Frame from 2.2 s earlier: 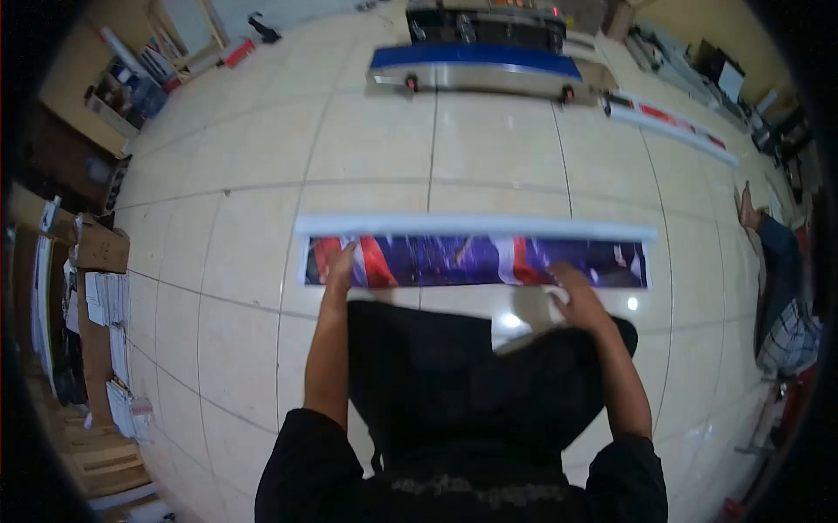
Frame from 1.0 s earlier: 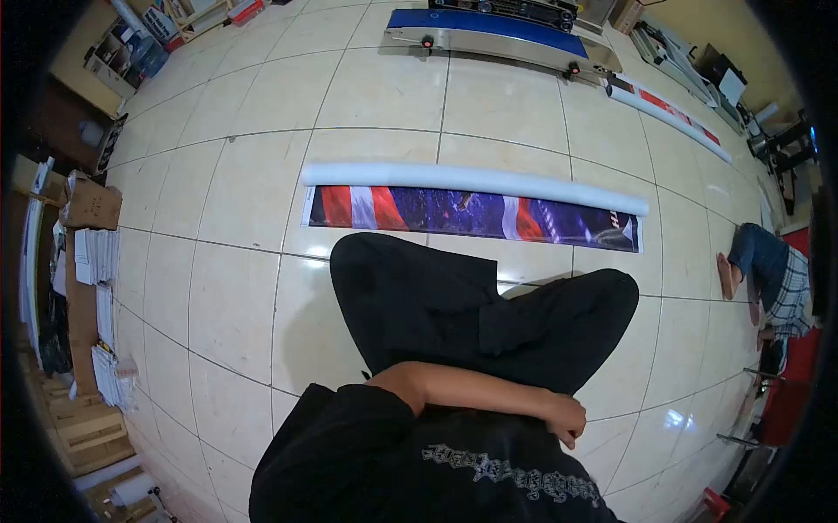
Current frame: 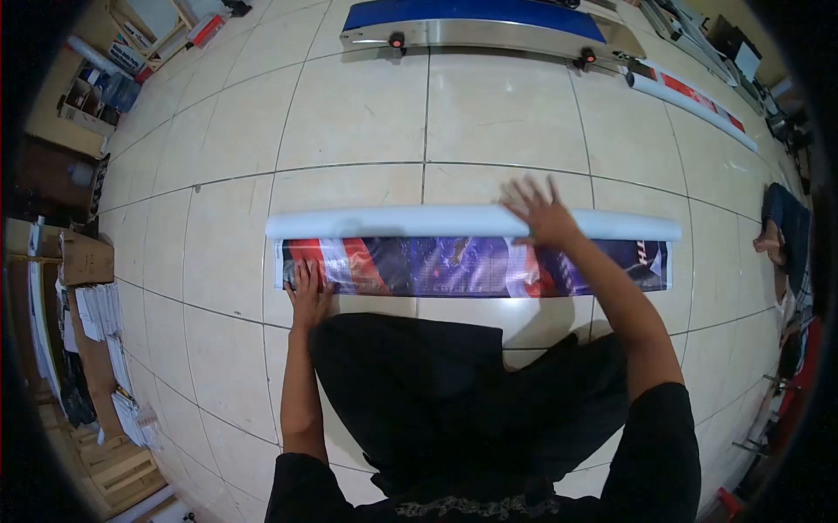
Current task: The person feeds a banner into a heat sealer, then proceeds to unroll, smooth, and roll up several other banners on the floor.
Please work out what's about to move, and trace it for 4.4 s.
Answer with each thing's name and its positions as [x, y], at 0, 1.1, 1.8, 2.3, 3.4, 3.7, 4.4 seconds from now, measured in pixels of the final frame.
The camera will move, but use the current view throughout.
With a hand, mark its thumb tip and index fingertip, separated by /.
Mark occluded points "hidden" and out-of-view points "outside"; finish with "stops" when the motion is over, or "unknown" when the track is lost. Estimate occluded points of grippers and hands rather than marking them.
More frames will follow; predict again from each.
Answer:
purple and red printed banner with white back: [471, 251] [495, 178] [477, 179] [477, 169] [475, 166] [471, 150] [471, 194]
left hand: [332, 285]/[312, 260] [402, 286]/[418, 268] [304, 264]/[306, 258] [425, 261]/[429, 221] [340, 231]/[341, 219] [337, 175]/[325, 153] [363, 230]/[367, 207]
right hand: [518, 244]/[504, 202] [575, 283]/[564, 264] [662, 261]/[662, 254] [561, 249]/[551, 219] [623, 234]/[616, 214] [617, 176]/[608, 150] [583, 221]/[574, 198]

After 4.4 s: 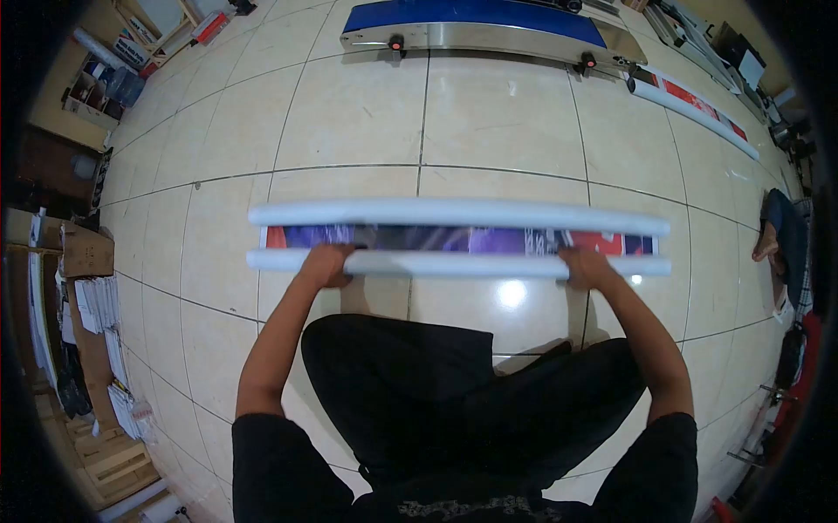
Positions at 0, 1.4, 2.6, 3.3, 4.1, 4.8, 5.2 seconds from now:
purple and red printed banner with white back: [458, 239] [461, 240] [460, 252] [464, 202] [470, 225] [473, 202] [477, 160]
left hand: [347, 277]/[352, 254] [386, 320]/[394, 296] [438, 295]/[449, 261] [414, 282]/[417, 253] [429, 285]/[435, 254] [482, 265]/[482, 221] [448, 233]/[439, 206]
right hand: [565, 281]/[559, 257] [528, 329]/[517, 301] [508, 259]/[506, 238] [507, 285]/[501, 260] [507, 295]/[506, 265] [497, 194]/[493, 165] [518, 239]/[512, 206]

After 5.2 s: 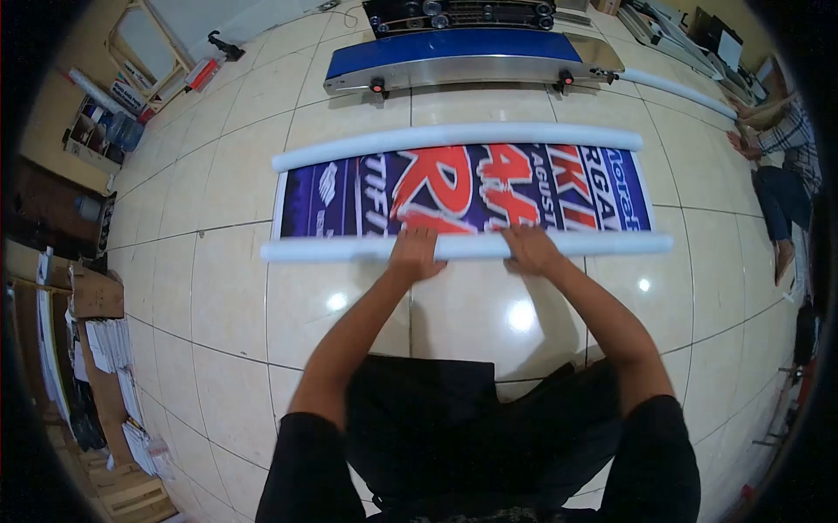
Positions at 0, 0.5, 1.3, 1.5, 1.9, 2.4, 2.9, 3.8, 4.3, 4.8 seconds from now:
purple and red printed banner with white back: [463, 191] [468, 212] [500, 233] [483, 232] [446, 193] [455, 268] [445, 229] [458, 295] [460, 233] [458, 243]
left hand: [442, 265]/[431, 239] [447, 275]/[434, 248] [442, 328]/[439, 294] [450, 324]/[442, 291] [446, 222]/[428, 202] [448, 334]/[452, 299] [296, 261]/[288, 258] [275, 298]/[272, 294] [269, 316]/[270, 313] [246, 351]/[249, 344]
right hand: [512, 263]/[502, 232] [523, 239]/[528, 227] [680, 271]/[667, 267] [658, 253]/[663, 267] [517, 241]/[506, 203] [514, 332]/[494, 295] [478, 268]/[471, 235] [497, 331]/[488, 297] [494, 293]/[480, 260] [502, 289]/[497, 262]

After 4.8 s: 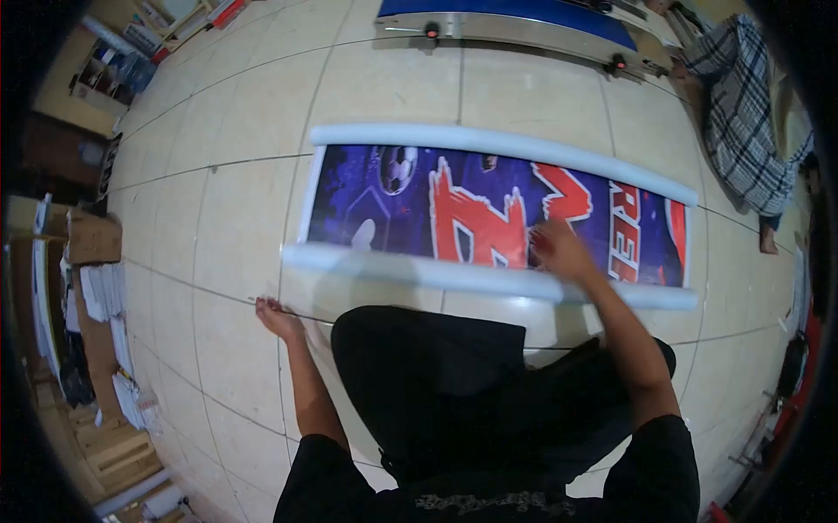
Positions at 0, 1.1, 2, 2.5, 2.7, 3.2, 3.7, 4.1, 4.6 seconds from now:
purple and red printed banner with white back: [498, 214] [474, 262] [466, 182] [476, 144] [478, 185] [491, 156] [483, 191] [471, 229] [475, 223]
left hand: [259, 303]/[261, 296] [355, 261]/[350, 242] [399, 288]/[403, 262] [414, 235]/[404, 203] [403, 277]/[402, 244] [431, 222]/[418, 191] [428, 223]/[411, 199] [415, 271]/[412, 236] [413, 256]/[410, 220]
right hand: [534, 265]/[533, 239] [465, 304]/[452, 276] [505, 297]/[498, 263] [510, 239]/[513, 206] [510, 288]/[507, 250] [524, 231]/[532, 202] [528, 219]/[533, 215] [513, 254]/[512, 240] [528, 261]/[521, 228]

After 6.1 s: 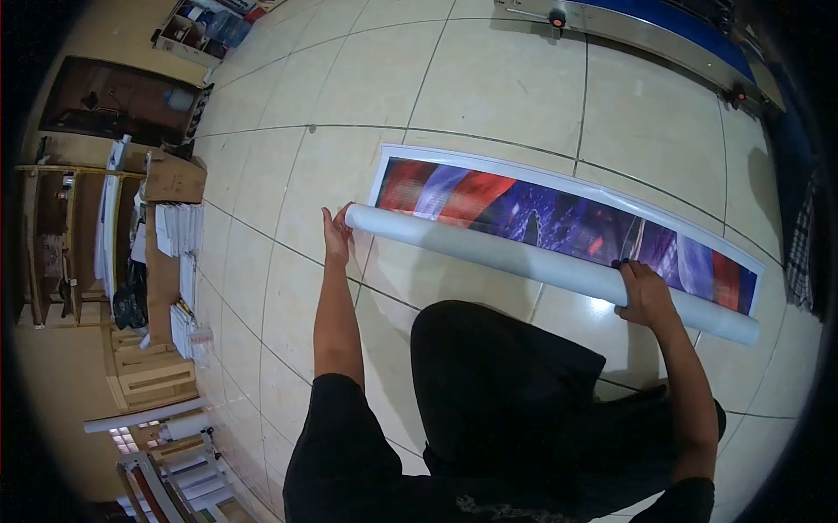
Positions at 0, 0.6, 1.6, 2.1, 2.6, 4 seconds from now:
purple and red printed banner with white back: [557, 242] [583, 239] [581, 262] [595, 212] [721, 335] [756, 412]
left hand: [321, 207]/[353, 203] [354, 195]/[350, 187] [449, 228]/[446, 186] [469, 191]/[480, 167] [566, 293]/[586, 266] [686, 377]/[704, 348]
right hand: [623, 307]/[624, 268] [638, 276]/[646, 232] [664, 291]/[669, 250] [658, 256]/[657, 220] [750, 377]/[769, 366] [664, 477]/[684, 470]

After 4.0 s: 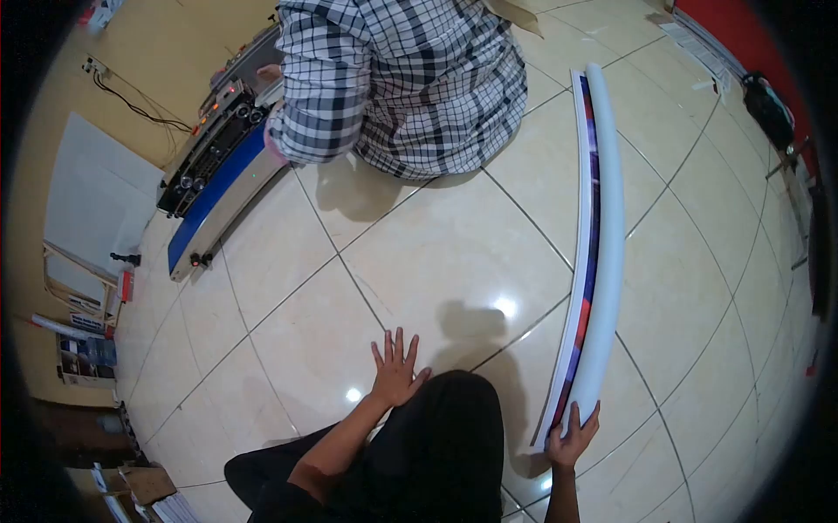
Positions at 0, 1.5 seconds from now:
left hand: [427, 368]/[413, 336] outside
right hand: [562, 425]/[576, 400] [325, 413]/[312, 373]

